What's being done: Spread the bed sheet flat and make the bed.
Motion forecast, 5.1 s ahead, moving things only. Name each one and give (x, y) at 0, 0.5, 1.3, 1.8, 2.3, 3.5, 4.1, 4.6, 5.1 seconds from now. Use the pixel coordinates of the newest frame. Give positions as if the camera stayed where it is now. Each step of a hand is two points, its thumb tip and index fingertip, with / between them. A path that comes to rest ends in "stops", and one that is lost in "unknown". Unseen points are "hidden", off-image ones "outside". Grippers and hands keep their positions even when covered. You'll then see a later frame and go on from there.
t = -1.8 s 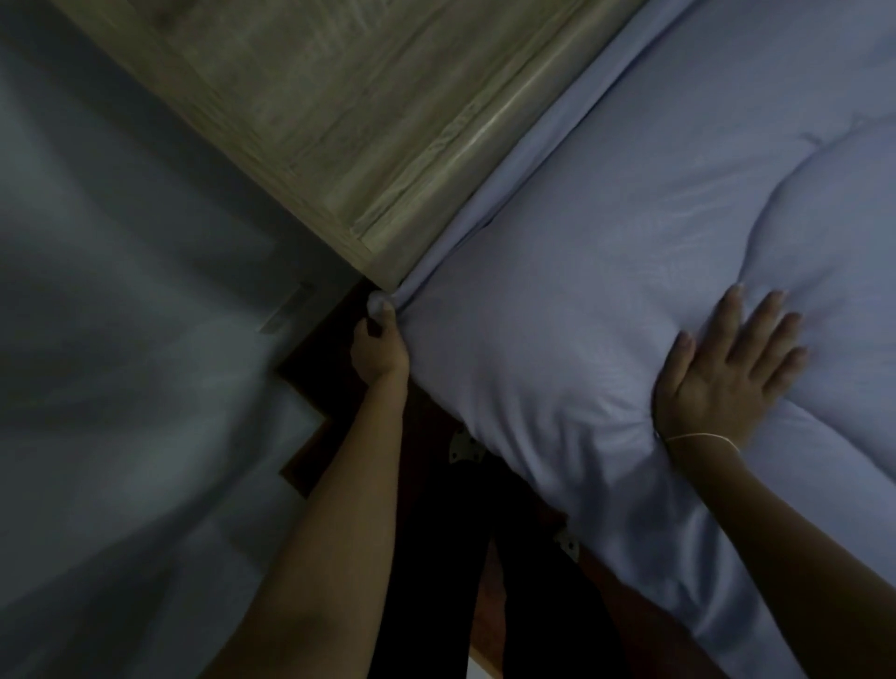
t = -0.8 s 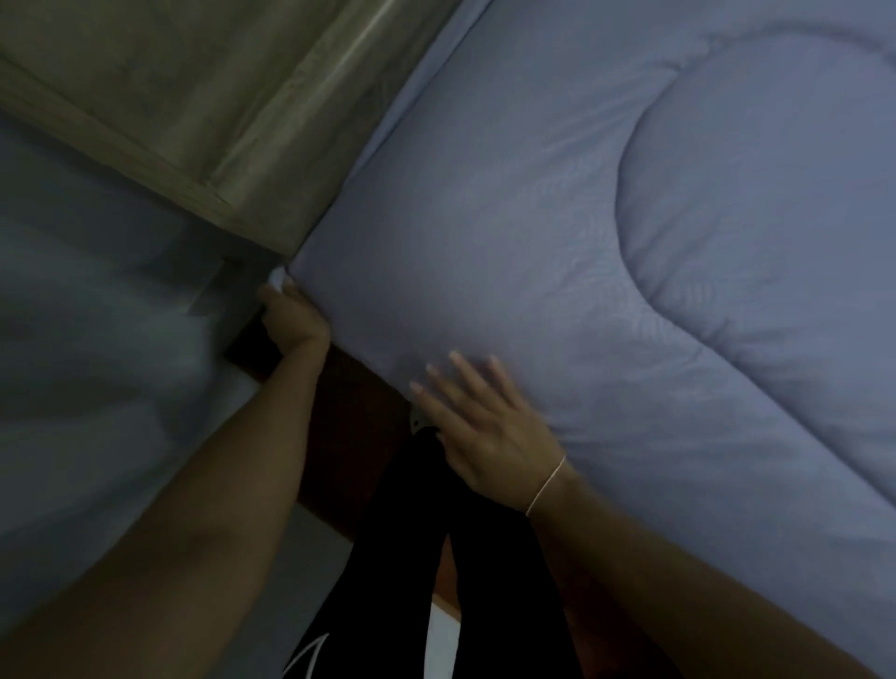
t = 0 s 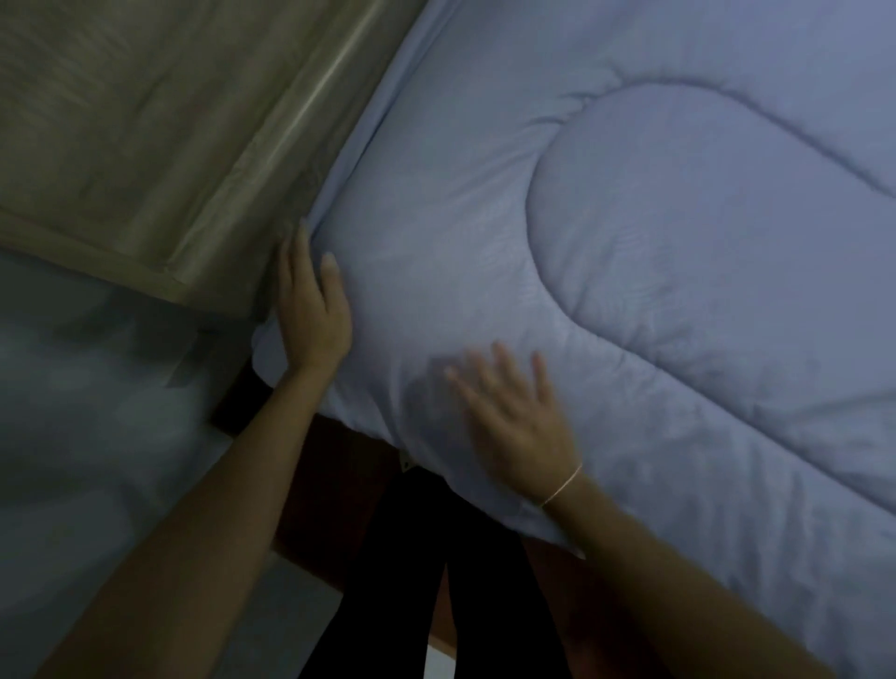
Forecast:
lavender quilted comforter: (630, 266) (658, 312) (707, 292) (723, 334) outside outside outside outside outside
left hand: (322, 254)/(297, 225) (385, 226)/(355, 194) (465, 277)/(448, 222) (429, 428)/(412, 342) (482, 457)/(490, 375) outside (810, 676)/(812, 671) outside outside
right hand: (472, 401)/(456, 359) (533, 490)/(525, 451) (566, 379)/(599, 329) (555, 522)/(528, 483) (592, 596)/(632, 521) outside outside outside outside

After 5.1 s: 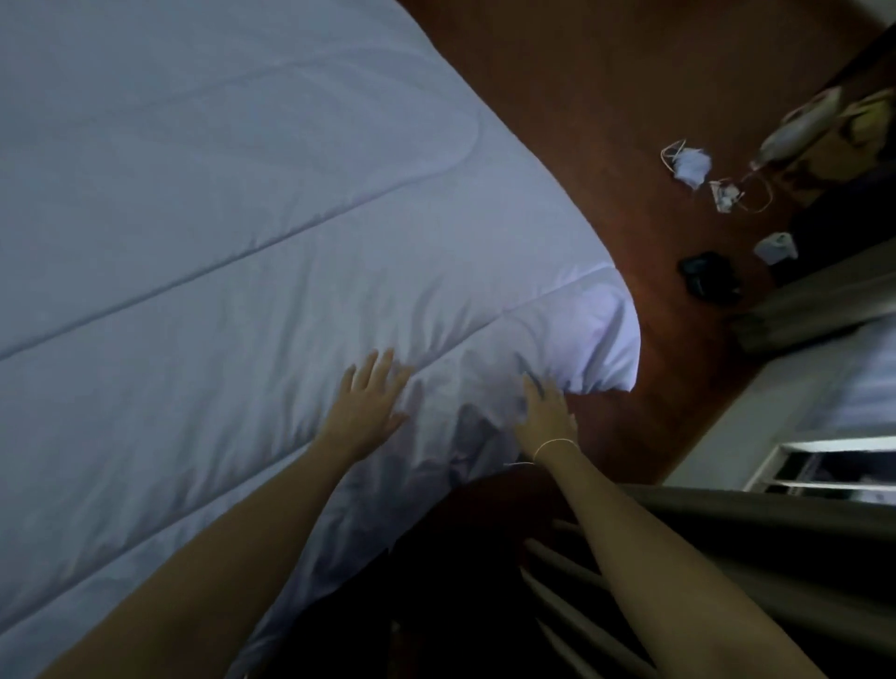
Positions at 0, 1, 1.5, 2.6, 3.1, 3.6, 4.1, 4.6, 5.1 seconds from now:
lavender quilted comforter: (252, 280) (410, 266) (399, 271) (290, 185) stops
left hand: (394, 433)/(394, 380) (520, 352)/(498, 311) (523, 312)/(502, 283) (538, 274)/(498, 255) (644, 146)/(577, 143) (615, 64)/(606, 56) outside outside outside
right hand: (510, 420)/(527, 374) (613, 341)/(617, 319) (595, 265)/(601, 252) (597, 279)/(596, 245) (658, 153)/(647, 115) (678, 44)/(658, 21) outside outside outside

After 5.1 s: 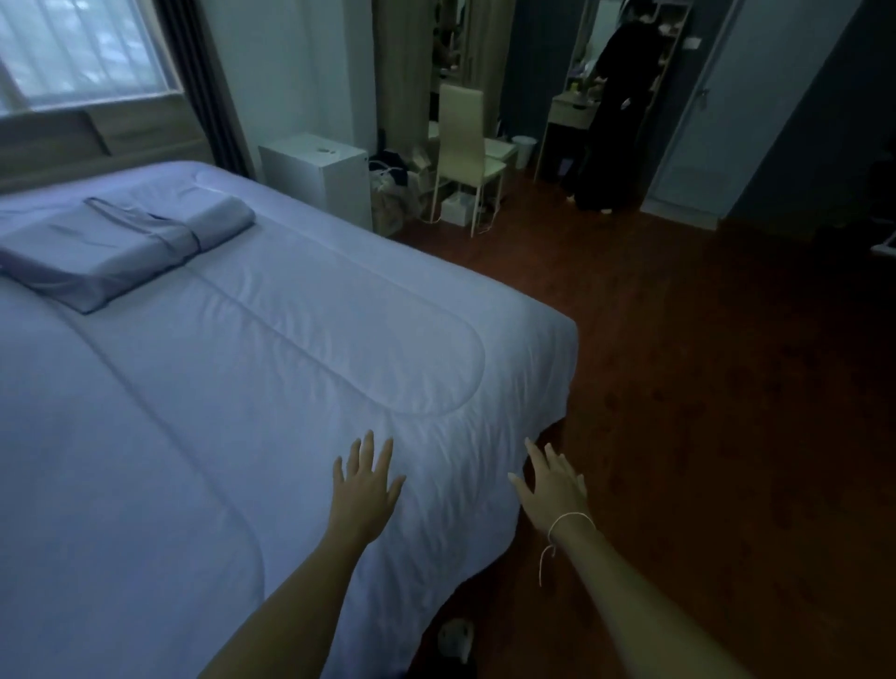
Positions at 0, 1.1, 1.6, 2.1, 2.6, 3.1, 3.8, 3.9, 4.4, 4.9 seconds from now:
lavender quilted comforter: (210, 406) (368, 310) (404, 318) (422, 317) (424, 335) (434, 332) (125, 418) stops
left hand: (397, 468)/(380, 459) (447, 328)/(425, 345) (463, 335)/(436, 343) (465, 335)/(441, 336) (497, 344)/(471, 338) (521, 347)/(506, 329) (535, 358)/(507, 348) (542, 358)/(507, 340) (511, 271)/(486, 252) (501, 216)/(482, 193)
right hand: (513, 471)/(532, 436) (530, 299)/(518, 283) unknown

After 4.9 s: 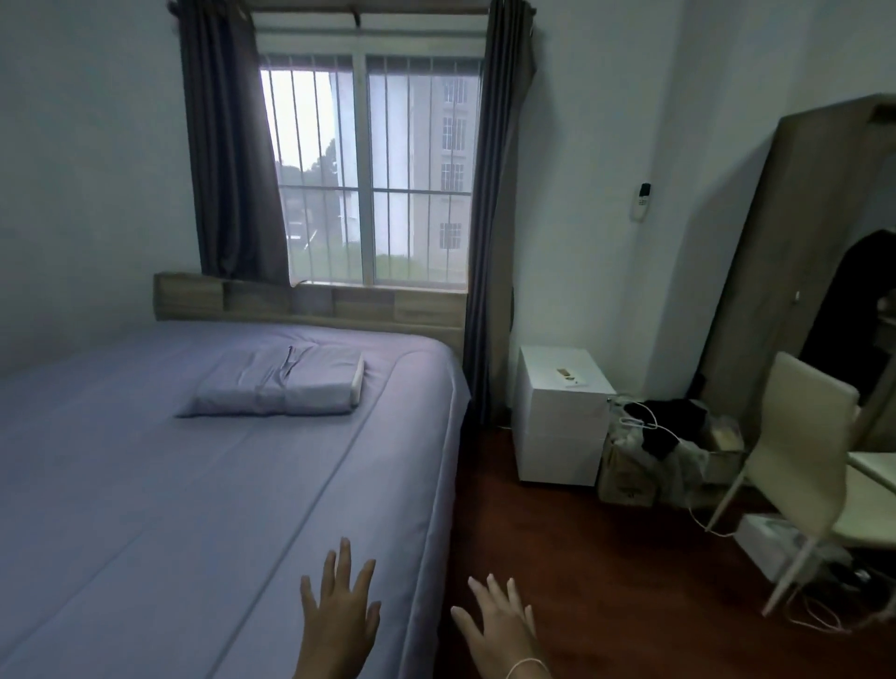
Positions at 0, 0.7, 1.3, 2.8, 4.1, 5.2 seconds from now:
lavender quilted comforter: (210, 490) (210, 490) (210, 490) (353, 386) (364, 395) (363, 402)
left hand: (378, 662)/(374, 581) (434, 406)/(431, 401) (463, 357)/(461, 362) (436, 354)/(428, 359) (442, 353)/(441, 356) (437, 360)/(425, 355)
right hand: (461, 609)/(469, 567) (498, 420)/(500, 404) (496, 364)/(499, 352) (448, 355)/(451, 360) (455, 365)/(457, 375) (455, 371)/(455, 379)

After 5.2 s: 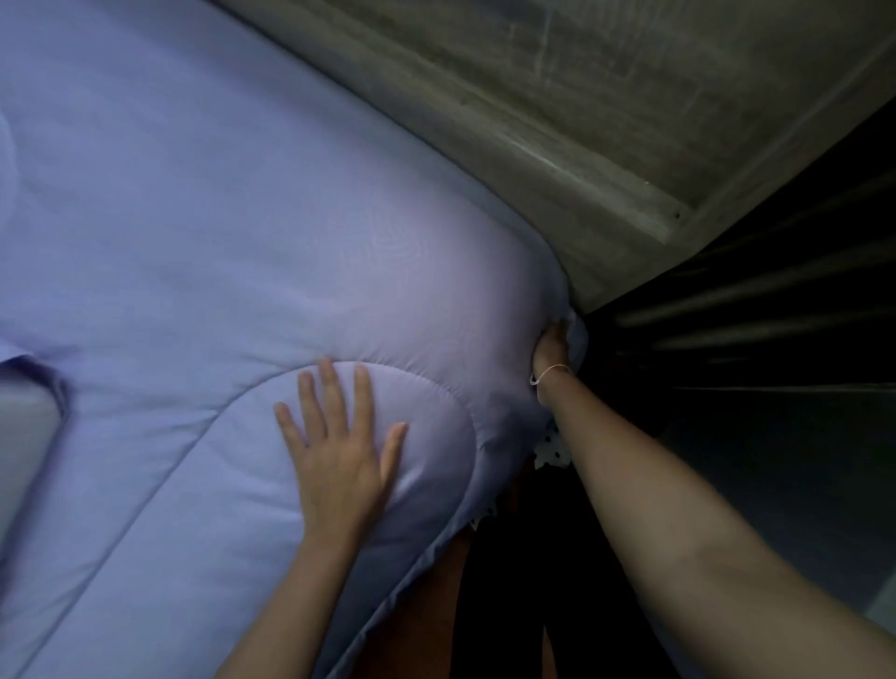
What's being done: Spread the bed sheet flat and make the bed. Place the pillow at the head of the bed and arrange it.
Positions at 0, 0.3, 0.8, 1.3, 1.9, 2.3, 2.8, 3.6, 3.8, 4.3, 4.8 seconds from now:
lavender quilted comforter: (252, 308) (237, 322) (235, 375) (191, 426) outside stops
foam pillow in lavender pillowcase: (21, 427) (21, 427) (21, 427) (21, 427) (21, 427) (21, 427) outside outside outside outside outside
left hand: (397, 419)/(357, 366) (447, 519)/(469, 463) (322, 500)/(268, 459) (191, 622)/(155, 613) (76, 667)/(48, 644) outside outside outside outside outside outside
right hand: (557, 320)/(552, 324) (486, 290)/(493, 252) (479, 315)/(514, 270) (300, 422)/(274, 355) (267, 451)/(251, 390) outside outside (28, 440)/outside (129, 520)/(106, 480) (108, 508)/(100, 538) outside

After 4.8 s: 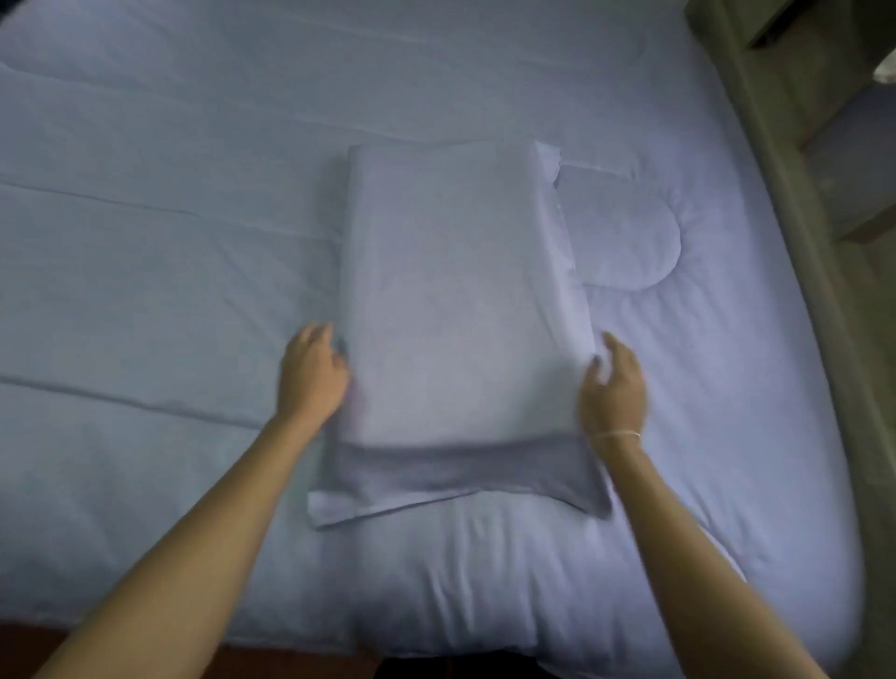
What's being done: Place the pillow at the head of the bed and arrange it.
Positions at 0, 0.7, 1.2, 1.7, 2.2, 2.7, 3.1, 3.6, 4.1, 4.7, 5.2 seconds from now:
foam pillow in lavender pillowcase: (459, 311) (459, 311) (459, 311) (459, 311) (459, 311) (459, 311) (459, 311) (459, 311) (465, 306) (463, 319) (534, 382)
left hand: (326, 357)/(322, 334) (445, 329)/(425, 299) (442, 340)/(421, 311) (437, 311)/(430, 278) (426, 275)/(412, 249) (442, 454)/(430, 397) (449, 371)/(438, 331) (412, 332)/(386, 298) (390, 317)/(346, 288) (407, 317)/(350, 285) (472, 370)/(415, 315)
right hand: (594, 361)/(601, 345) (438, 265)/(441, 230) (419, 204)/(422, 178) (483, 176)/(497, 148) (479, 233)/(497, 205) (500, 419)/(514, 376) (521, 348)/(543, 312) (569, 328)/(606, 305) (523, 306)/(559, 283) (512, 319)/(530, 286) (612, 378)/(606, 347)

